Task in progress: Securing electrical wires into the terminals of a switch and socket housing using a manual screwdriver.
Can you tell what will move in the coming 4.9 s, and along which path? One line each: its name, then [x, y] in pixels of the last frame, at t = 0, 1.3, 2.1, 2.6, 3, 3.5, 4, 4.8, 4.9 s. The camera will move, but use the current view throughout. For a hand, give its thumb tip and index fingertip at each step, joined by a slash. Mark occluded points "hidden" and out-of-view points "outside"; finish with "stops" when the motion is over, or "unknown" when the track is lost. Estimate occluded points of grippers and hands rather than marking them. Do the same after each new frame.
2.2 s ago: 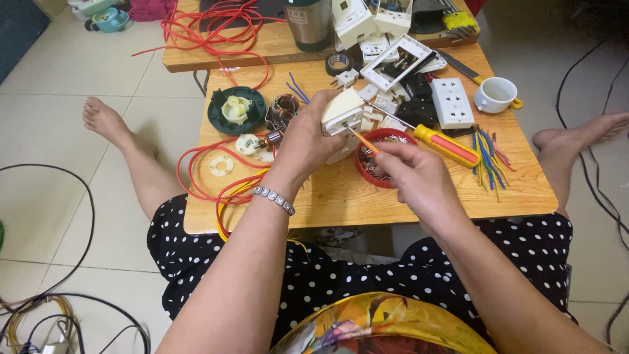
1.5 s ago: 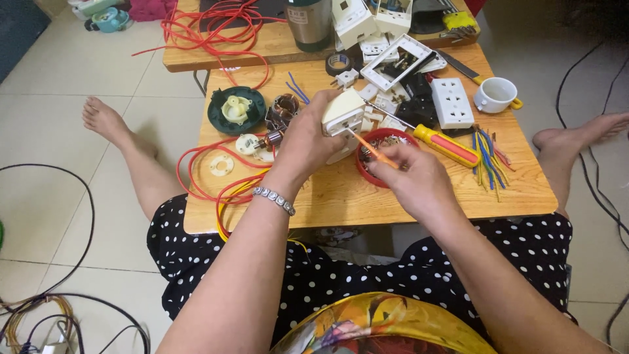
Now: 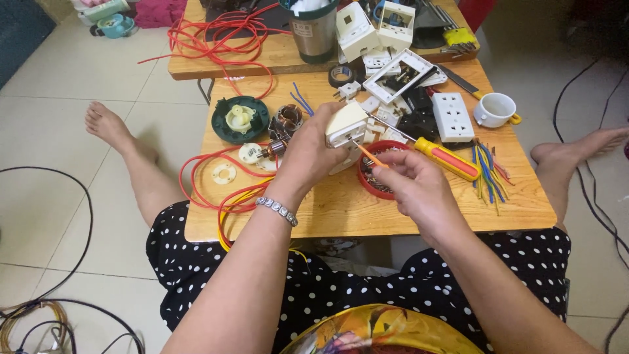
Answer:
small orange screwdriver: [375, 160] [372, 160] [375, 164] [375, 166] [379, 139] [365, 129] [384, 162] [379, 179] [380, 173]
left hand: [343, 152]/[344, 106] [341, 149]/[342, 104] [341, 150]/[343, 105] [342, 149]/[343, 104] [345, 154]/[343, 105] [349, 154]/[333, 120] stops
right hand: [377, 171]/[379, 160] [373, 175]/[375, 164] [371, 179]/[374, 161] [364, 182]/[370, 167] [354, 143]/[363, 149] [350, 143]/[359, 148] [380, 180]/[380, 155] [372, 173]/[362, 164] [382, 161]/[359, 164]

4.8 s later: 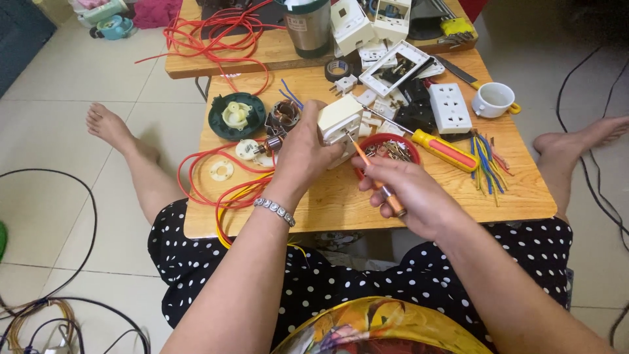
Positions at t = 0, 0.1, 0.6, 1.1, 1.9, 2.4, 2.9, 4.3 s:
small orange screwdriver: [375, 174] [376, 167] [365, 153] [367, 153] [379, 136] [362, 123] [366, 127] [367, 129]
right hand: [369, 168]/[359, 159] [378, 156]/[355, 159] [370, 163]/[369, 161] [367, 169]/[367, 156] [354, 140]/[365, 149] [348, 138]/[355, 143] [351, 142]/[355, 143] [349, 137]/[347, 151]

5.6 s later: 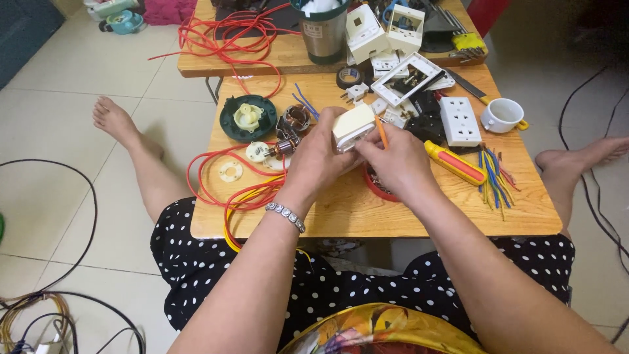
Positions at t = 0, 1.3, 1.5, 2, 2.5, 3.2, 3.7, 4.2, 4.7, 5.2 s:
small orange screwdriver: [383, 137] [383, 138] [383, 138] [385, 140] [382, 137] [385, 139] [381, 137] [385, 139] [386, 141] [386, 160]

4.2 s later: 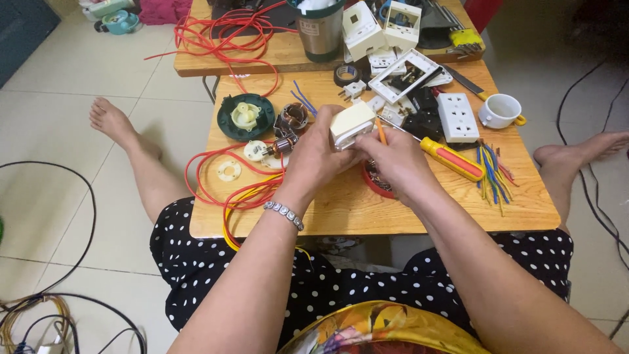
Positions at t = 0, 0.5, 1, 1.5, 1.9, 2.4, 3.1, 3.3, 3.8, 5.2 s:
small orange screwdriver: [382, 136] [384, 138] [384, 157] [385, 154] [386, 157] [387, 148] [385, 150] [387, 151] [386, 150] [386, 158]

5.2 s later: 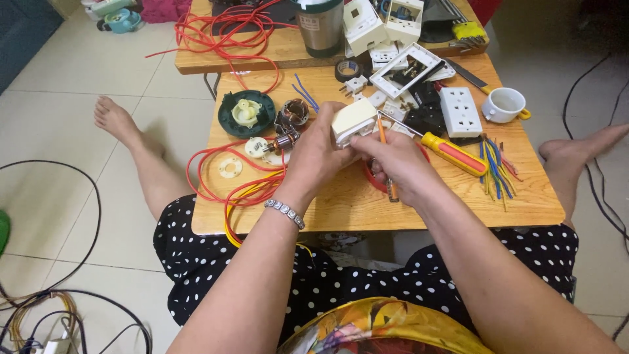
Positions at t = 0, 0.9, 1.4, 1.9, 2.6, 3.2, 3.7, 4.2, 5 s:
small orange screwdriver: [386, 154] [387, 138] [423, 133] [442, 154] [392, 138] [387, 137] [385, 134] [388, 131] [396, 127]
cream plastic socket back box: [352, 115] [352, 115] [349, 114] [341, 107] [322, 94] [313, 97] [320, 92] [331, 84] [336, 88]
white socket faceplate with blue wires: [355, 132] [355, 131] [353, 135] [351, 131] [349, 113] [337, 114] [344, 117] [354, 109] [364, 110]
left hand: [362, 152]/[347, 112] [361, 150]/[346, 113] [354, 151]/[342, 111] [356, 140]/[334, 100] [345, 110]/[311, 86] [279, 102]/[302, 96] [298, 92]/[306, 94] [313, 86]/[317, 87] [334, 88]/[326, 85]
right hand: [353, 140]/[361, 150] [356, 146]/[364, 149] [393, 147]/[401, 145] [419, 167]/[424, 162] [352, 163]/[385, 98] [356, 157]/[376, 102] [349, 156]/[366, 102] [359, 144]/[379, 91] [362, 143]/[392, 97]

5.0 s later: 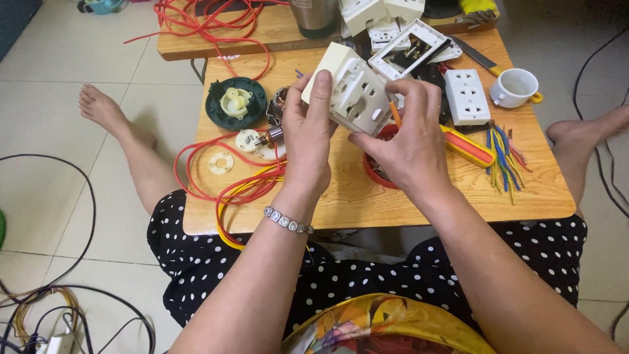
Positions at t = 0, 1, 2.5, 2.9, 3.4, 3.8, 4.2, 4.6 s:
small orange screwdriver: [396, 116] [390, 145] [401, 128] [429, 131] [418, 148] [409, 154] [402, 147] [418, 141]
cream plastic socket back box: [330, 74] [350, 84] [346, 77] [398, 72] [409, 79] [391, 90] [369, 82] [295, 61]
white socket faceplate with blue wires: [361, 98] [374, 103] [377, 107] [413, 94] [383, 108] [381, 128] [388, 112] [399, 119]
left hand: [327, 75]/[320, 71] [365, 93]/[345, 82] [349, 83]/[331, 70] [384, 104]/[348, 68] [384, 121]/[354, 81] [374, 117]/[335, 85] [336, 92]/[327, 93] [267, 73]/[272, 89]
right hand: [359, 133]/[392, 83] [353, 122]/[381, 95] [352, 135]/[398, 92] [366, 110]/[415, 83] [397, 109]/[421, 85] [382, 120]/[397, 96] [366, 124]/[386, 101] [385, 124]/[390, 110]

